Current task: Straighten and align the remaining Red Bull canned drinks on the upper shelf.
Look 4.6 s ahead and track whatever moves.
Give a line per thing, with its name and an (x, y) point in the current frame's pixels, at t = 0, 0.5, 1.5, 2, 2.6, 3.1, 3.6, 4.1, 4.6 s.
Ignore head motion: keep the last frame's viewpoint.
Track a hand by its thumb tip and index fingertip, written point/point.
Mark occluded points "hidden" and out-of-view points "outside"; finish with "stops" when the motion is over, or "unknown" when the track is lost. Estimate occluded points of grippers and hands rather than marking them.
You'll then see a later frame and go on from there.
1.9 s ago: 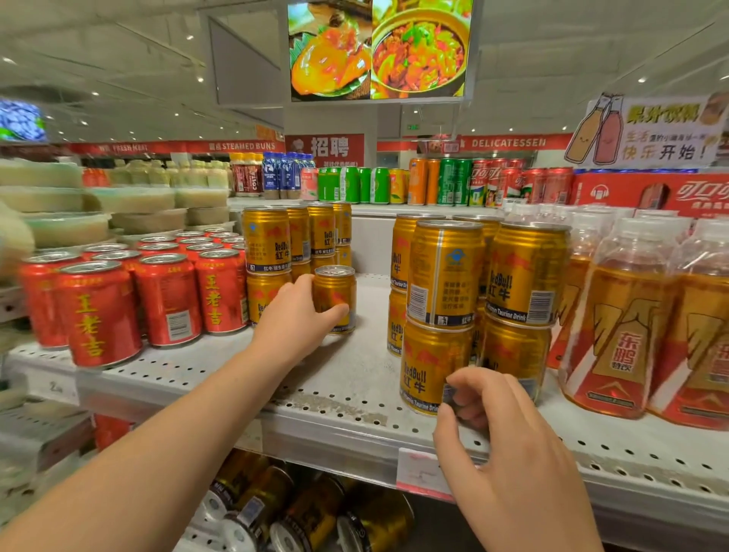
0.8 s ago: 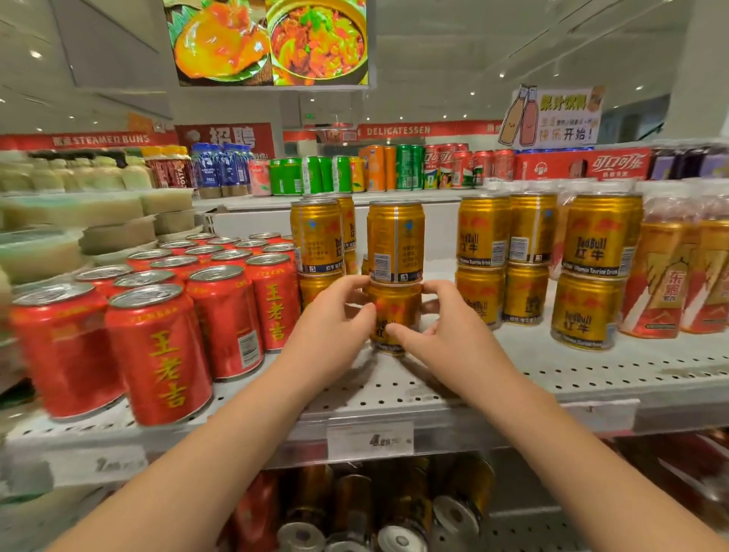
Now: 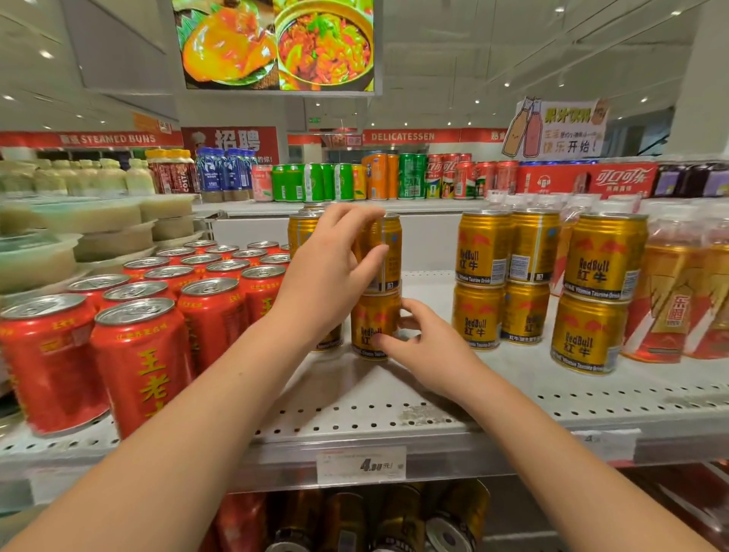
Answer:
stack of two gold Red Bull cans: (482, 280) (482, 280) (482, 280) (482, 280) (483, 280) (445, 284) (420, 278) (416, 283) (416, 283)
left hand: (384, 242)/(383, 208) (367, 218)/(368, 205) (360, 225)/(367, 203) (434, 255)/(432, 218) (507, 289)/(479, 259) (479, 230)/(455, 181) (448, 226)/(438, 206) (526, 228)/(507, 190) (551, 309)/(513, 272)
right hand: (370, 333)/(389, 292) (358, 335)/(374, 298) (355, 333)/(378, 297) (444, 333)/(453, 298) (483, 339)/(499, 314) (447, 328)/(457, 313) (409, 322)/(424, 301) (555, 355)/(537, 348) (635, 365)/(623, 358)

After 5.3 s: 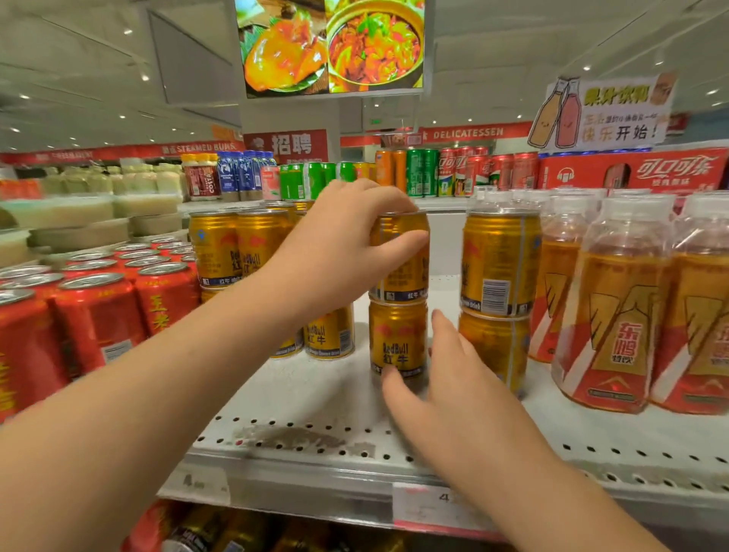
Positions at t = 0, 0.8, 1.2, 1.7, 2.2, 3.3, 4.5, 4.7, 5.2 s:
stack of two gold Red Bull cans: (399, 298) (374, 284) stops
stack of two gold Red Bull cans: (498, 305) (498, 305) (498, 305) (493, 302) (449, 287) (434, 285) (434, 283) (432, 283) (427, 285)
left hand: (430, 225)/(421, 196) (365, 209)/(378, 205) (430, 209)/(444, 182) (549, 217)/(493, 215) (463, 218)/(471, 205) (455, 209)/(449, 206) (456, 211)/(456, 204) (450, 211)/(450, 205) (531, 362)/(517, 327)
right hand: (381, 360)/(417, 297) (363, 327)/(392, 292) (455, 374)/(448, 381) (479, 362)/(502, 349) (439, 337)/(452, 307) (426, 350)/(435, 303) (424, 347)/(450, 305) (424, 349)/(446, 306) (537, 399)/(532, 340)

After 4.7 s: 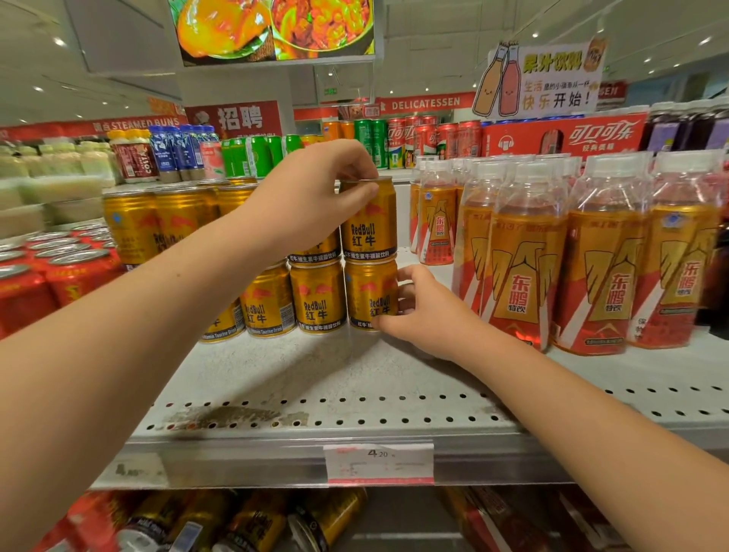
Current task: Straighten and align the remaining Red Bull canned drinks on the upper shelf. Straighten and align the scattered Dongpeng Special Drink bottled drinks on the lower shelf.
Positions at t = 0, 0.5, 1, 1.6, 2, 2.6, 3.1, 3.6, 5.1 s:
stack of two gold Red Bull cans: (370, 255) (356, 266) stops
Dongpeng drink bottle: hidden hidden hidden hidden (601, 526) (601, 526) (601, 526) (593, 514) (608, 448)
Dongpeng drink bottle: hidden hidden hidden hidden hidden hidden (657, 503) (627, 468) (670, 481)
left hand: (375, 181)/(376, 175) (451, 321)/(440, 290) (532, 312)/(494, 283) (543, 311)/(501, 291) (518, 331)/(474, 312) (450, 504)/(436, 443) outside (620, 487)/(565, 435) (636, 475)/(601, 422)
right hand: (363, 319)/(387, 277) (457, 355)/(454, 301) (569, 353)/(547, 332) (573, 356)/(545, 334) (587, 368)/(569, 376) (682, 535)/(635, 492) outside/(668, 536) (649, 492)/(639, 445) (666, 541)/(671, 474)

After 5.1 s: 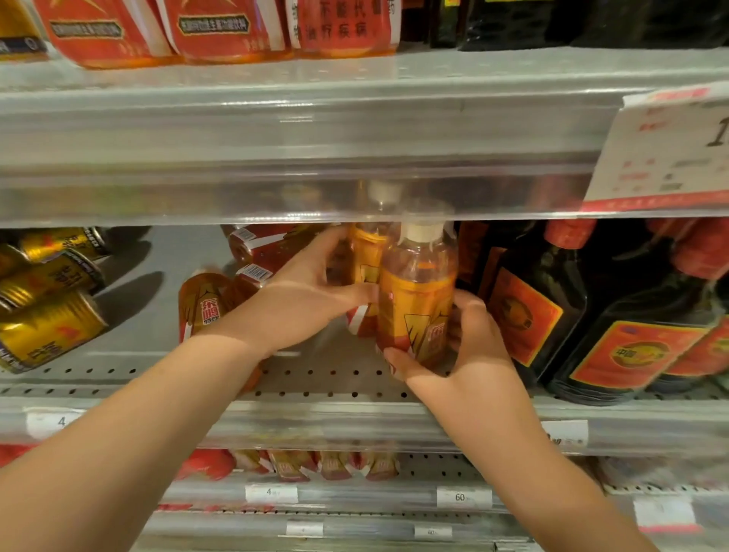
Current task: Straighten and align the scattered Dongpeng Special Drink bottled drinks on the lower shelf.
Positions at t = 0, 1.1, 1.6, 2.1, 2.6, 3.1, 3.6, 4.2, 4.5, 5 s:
Dongpeng drink bottle: (211, 313) (220, 342) (208, 336) (182, 327) (171, 308) (208, 278) (214, 289) (261, 293) (325, 299) (350, 292)
Dongpeng drink bottle: (369, 264) hidden (389, 264) (389, 264) (389, 264) (389, 264) (389, 264) (389, 264) hidden hidden
Dongpeng drink bottle: (271, 264) (271, 264) (271, 264) (269, 274) (205, 288) (223, 302) (259, 289) (216, 264) (216, 264) (301, 244)
left hand: (384, 290)/(375, 237) (234, 288)/(208, 268) (209, 300)/(189, 310) (207, 302)/(206, 286) (180, 294)/(177, 283) (234, 310)/(201, 253) (231, 327)/(207, 272) (260, 335)/(251, 276) (322, 346)/(306, 285) (311, 280)/(317, 259)
right hand: (385, 354)/(433, 293) (309, 406)/(324, 358) (292, 285)/(316, 269) (261, 247)/(303, 264) (226, 300)/(281, 271) (238, 350)/(319, 298) (291, 337)/(358, 306) (332, 366)/(351, 310) (377, 358)/(400, 343) (395, 340)/(434, 297)

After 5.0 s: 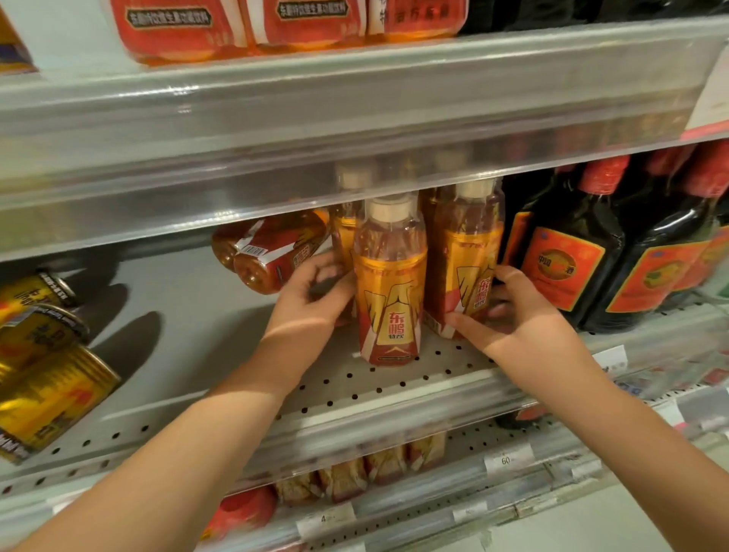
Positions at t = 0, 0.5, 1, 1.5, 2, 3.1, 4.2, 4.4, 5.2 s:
Dongpeng drink bottle: (391, 282) (394, 281) (406, 277) stops
Dongpeng drink bottle: (280, 252) (280, 252) (282, 247) (266, 269) (226, 297) (238, 337) (208, 303) (216, 299) (285, 272)
Dongpeng drink bottle: (231, 244) (231, 244) (231, 244) (231, 244) (226, 247) (290, 251) (257, 289) (276, 296) (322, 298)
left hand: (352, 277)/(347, 258) (409, 333)/(380, 292) (294, 277)/(281, 260) (249, 298)/(238, 264) (177, 330)/(167, 278) (191, 378)/(184, 324) (210, 293)/(186, 284) (225, 296)/(199, 281) (294, 301)/(285, 262)
right hand: (447, 317)/(476, 268) (449, 323)/(476, 273) (380, 374)/(361, 353) (266, 286)/(266, 253) (224, 237)/(222, 212) (258, 274)/(285, 270) (230, 319)/(273, 262) (245, 360)/(295, 282) (302, 357)/(355, 353)

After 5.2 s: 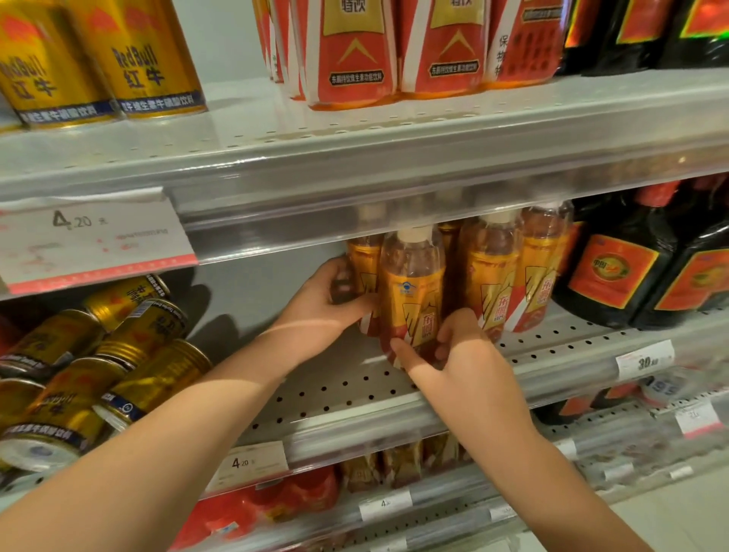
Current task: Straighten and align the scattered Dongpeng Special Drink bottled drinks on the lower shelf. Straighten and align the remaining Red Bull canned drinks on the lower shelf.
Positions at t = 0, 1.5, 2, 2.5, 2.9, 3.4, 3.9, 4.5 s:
Dongpeng drink bottle: (366, 273) (375, 283) (385, 281) (385, 281) hidden hidden hidden hidden
gold Red Bull can: (154, 384) (154, 384) (154, 384) (154, 384) (154, 384) (154, 399) (182, 368) (197, 365)
gold Red Bull can: (63, 412) (63, 412) (63, 412) (63, 412) (63, 412) (73, 406) (102, 395) (58, 405)
left hand: (382, 297)/(367, 264) (366, 325)/(365, 285) (360, 347)/(357, 322) (102, 508)/(113, 480) outside (88, 395)/(71, 359) (125, 400)/(95, 349) (82, 416)/(24, 345)
right hand: (396, 344)/(442, 341) (492, 349)/(473, 342) (488, 352)/(468, 345) (294, 460)/(272, 446) (125, 367)/(188, 356) (113, 363)/(184, 384) (174, 401)/(167, 332) (166, 401)/(211, 331)

